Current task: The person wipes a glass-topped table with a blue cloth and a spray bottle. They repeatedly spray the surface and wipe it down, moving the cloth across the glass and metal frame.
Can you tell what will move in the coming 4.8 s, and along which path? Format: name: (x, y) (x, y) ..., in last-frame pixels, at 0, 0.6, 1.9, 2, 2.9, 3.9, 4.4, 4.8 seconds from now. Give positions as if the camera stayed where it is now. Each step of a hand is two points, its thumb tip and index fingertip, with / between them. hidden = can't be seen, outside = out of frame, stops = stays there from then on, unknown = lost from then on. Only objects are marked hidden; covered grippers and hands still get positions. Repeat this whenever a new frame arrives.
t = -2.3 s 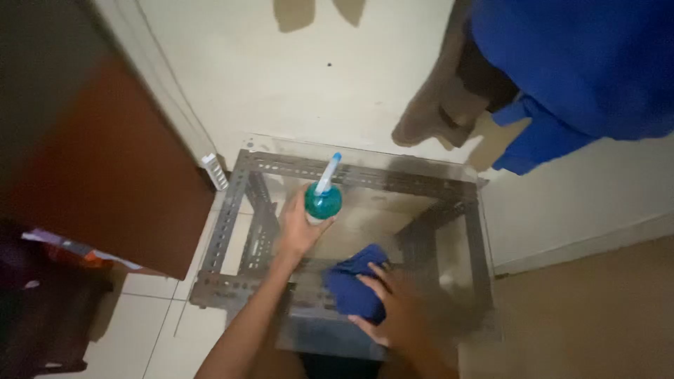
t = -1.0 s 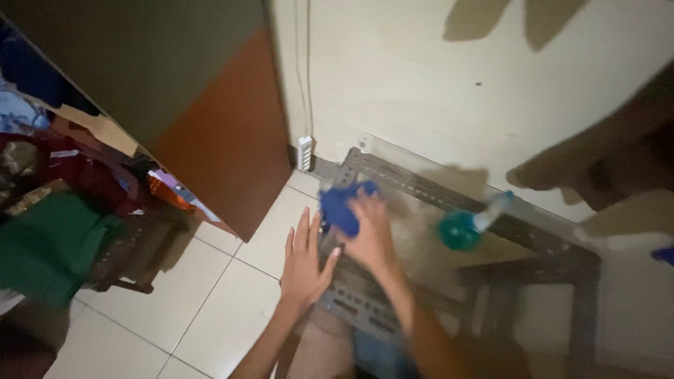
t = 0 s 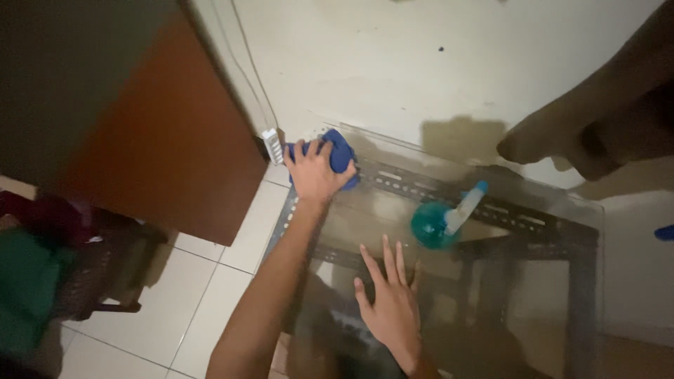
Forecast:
blue cloth: (326, 160) (289, 322) (365, 330) (388, 330) (346, 167) (309, 310) (334, 195) (347, 348)
left hand: (351, 162)/(330, 145) (323, 332)/(301, 306) (231, 352)/(229, 331) (252, 347)/(248, 324) (278, 279)/(273, 249) (266, 286)/(271, 259) (274, 282)/(276, 254) (277, 291)/(273, 264)
right hand: (355, 279)/(361, 245) (361, 293)/(363, 283) (355, 356)/(367, 318) (371, 358)/(394, 317) (329, 177)/(352, 156) (288, 334)/(304, 290) (317, 210)/(342, 187) (330, 375)/(345, 335)

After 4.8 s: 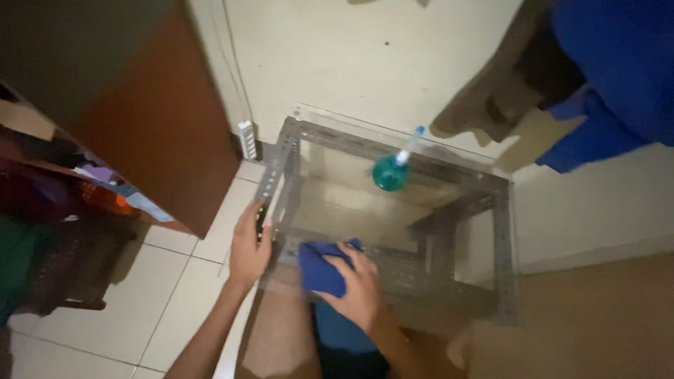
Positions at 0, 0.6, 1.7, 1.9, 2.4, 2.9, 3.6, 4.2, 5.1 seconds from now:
blue cloth: (326, 267) (382, 269) (364, 256) (414, 265) (338, 215) (332, 115) (436, 250) (438, 216) (439, 234)
left hand: (267, 223)/(262, 203) (309, 233)/(301, 209) (313, 238)/(303, 216) (313, 238)/(306, 220) (316, 220)/(311, 199) (323, 215)/(312, 196) (353, 246)/(353, 221) (384, 234)/(380, 204) (381, 238)/(377, 207)
right hand: (314, 290)/(324, 257) (368, 286)/(386, 260) (352, 278)/(364, 242) (398, 280)/(418, 254) (329, 233)/(338, 204) (317, 123)/(336, 107) (417, 265)/(447, 239) (417, 219)/(440, 203) (419, 243)/(440, 226)

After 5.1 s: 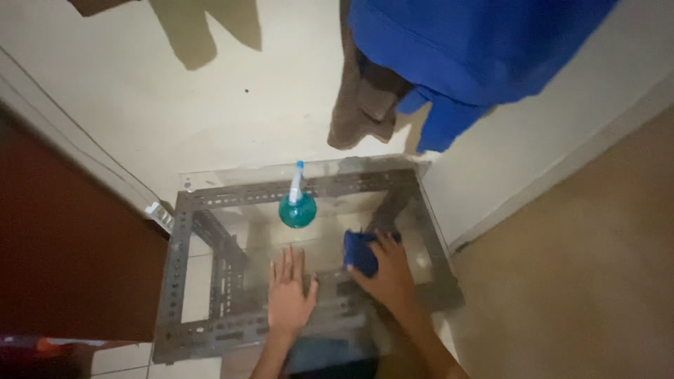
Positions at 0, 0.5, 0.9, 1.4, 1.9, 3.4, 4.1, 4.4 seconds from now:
blue cloth: (365, 252) (370, 260) (380, 175) (371, 210) (363, 282) (362, 275) (338, 171) (337, 209)
teal spray bottle: (297, 207) (297, 207) (297, 207) (297, 207) (297, 207) (297, 207) (297, 203) (259, 250)
left hand: (315, 278)/(300, 249) (307, 255)/(291, 239) (311, 255)/(288, 228) (314, 257)/(290, 231) (312, 256)/(291, 232) (312, 256)/(293, 234) (313, 217)/(279, 191) (282, 262)/(238, 235)
right hand: (349, 269)/(365, 243) (353, 274)/(369, 245) (367, 184)/(384, 169) (365, 226)/(378, 207) (343, 318)/(348, 270) (345, 313)/(350, 264) (331, 184)/(339, 160) (331, 229)/(336, 205)

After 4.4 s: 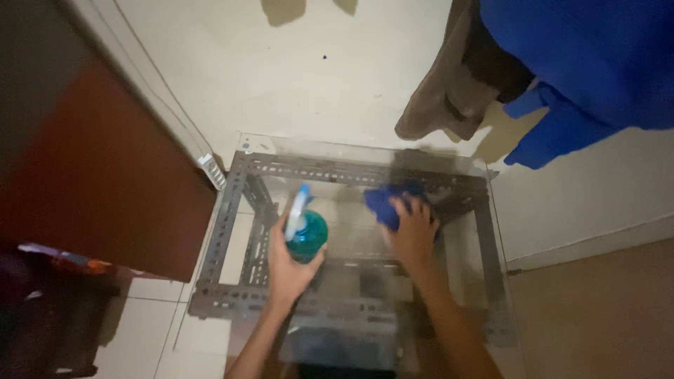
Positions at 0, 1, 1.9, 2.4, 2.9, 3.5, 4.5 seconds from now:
blue cloth: (392, 205) (348, 166) (348, 285) (344, 189) (348, 163) (351, 278) (339, 165)
teal spray bottle: (304, 232) (291, 219) stops
left hand: (325, 250)/(287, 212) (307, 235)/(269, 199) (308, 241)/(269, 206) (310, 236)/(274, 203) (311, 234)/(273, 200) (309, 238)/(273, 206) (308, 235)/(273, 206)
right hand: (381, 225)/(392, 201) (336, 176)/(349, 154) (329, 326)/(344, 265) (331, 198)/(345, 175) (333, 174)/(346, 157) (328, 308)/(352, 251) (324, 174)/(340, 152)

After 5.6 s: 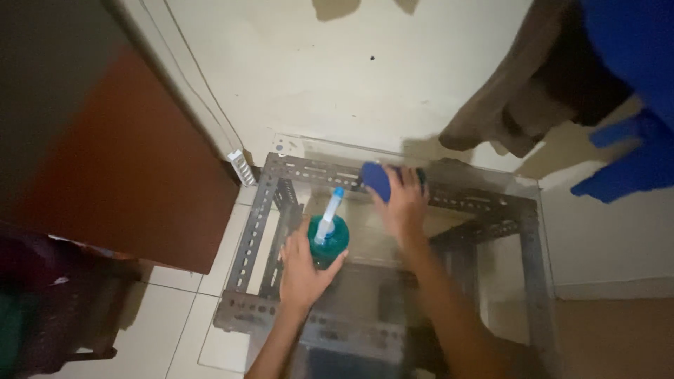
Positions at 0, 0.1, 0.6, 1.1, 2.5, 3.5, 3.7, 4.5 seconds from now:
blue cloth: (382, 180) (386, 163) (391, 237) (476, 327) outside outside outside (504, 248)
teal spray bottle: (327, 235) (328, 233) (327, 237) (340, 283) outside outside outside (305, 328)
left hand: (346, 254)/(307, 217) (346, 252)/(307, 217) (345, 258)/(310, 220) (362, 250)/(359, 250) (351, 333)/(340, 357) outside outside/(458, 378) (296, 293)/(302, 293)
right hand: (368, 190)/(385, 165) (367, 171)/(387, 151) (378, 264)/(386, 235) (453, 347)/(472, 318) outside outside outside (467, 233)/(495, 221)

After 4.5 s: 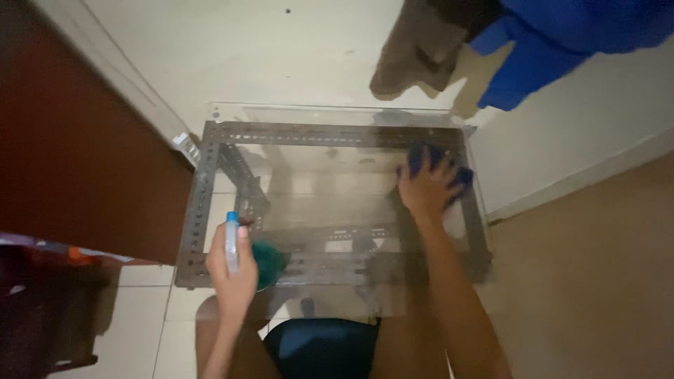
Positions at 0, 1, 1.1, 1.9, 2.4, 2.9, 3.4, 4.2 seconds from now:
blue cloth: (437, 172) (435, 265) (434, 244) (415, 193) (390, 262) (398, 133) (344, 194) (346, 228)
teal spray bottle: (256, 261) (260, 259) (260, 259) (265, 243) (267, 247) (263, 245) (262, 245) (256, 247)
left hand: (241, 230)/(248, 232) (285, 279)/(236, 237) (282, 276)/(234, 235) (279, 261)/(245, 228) (280, 264)/(246, 227) (278, 260)/(244, 228) (282, 258)/(244, 229) (271, 261)/(235, 235)
right hand: (402, 163)/(427, 150) (405, 288)/(430, 241) (410, 260)/(433, 222) (401, 210)/(413, 179) (371, 296)/(394, 244) (384, 140)/(403, 117) (340, 219)/(342, 186) (345, 251)/(351, 210)

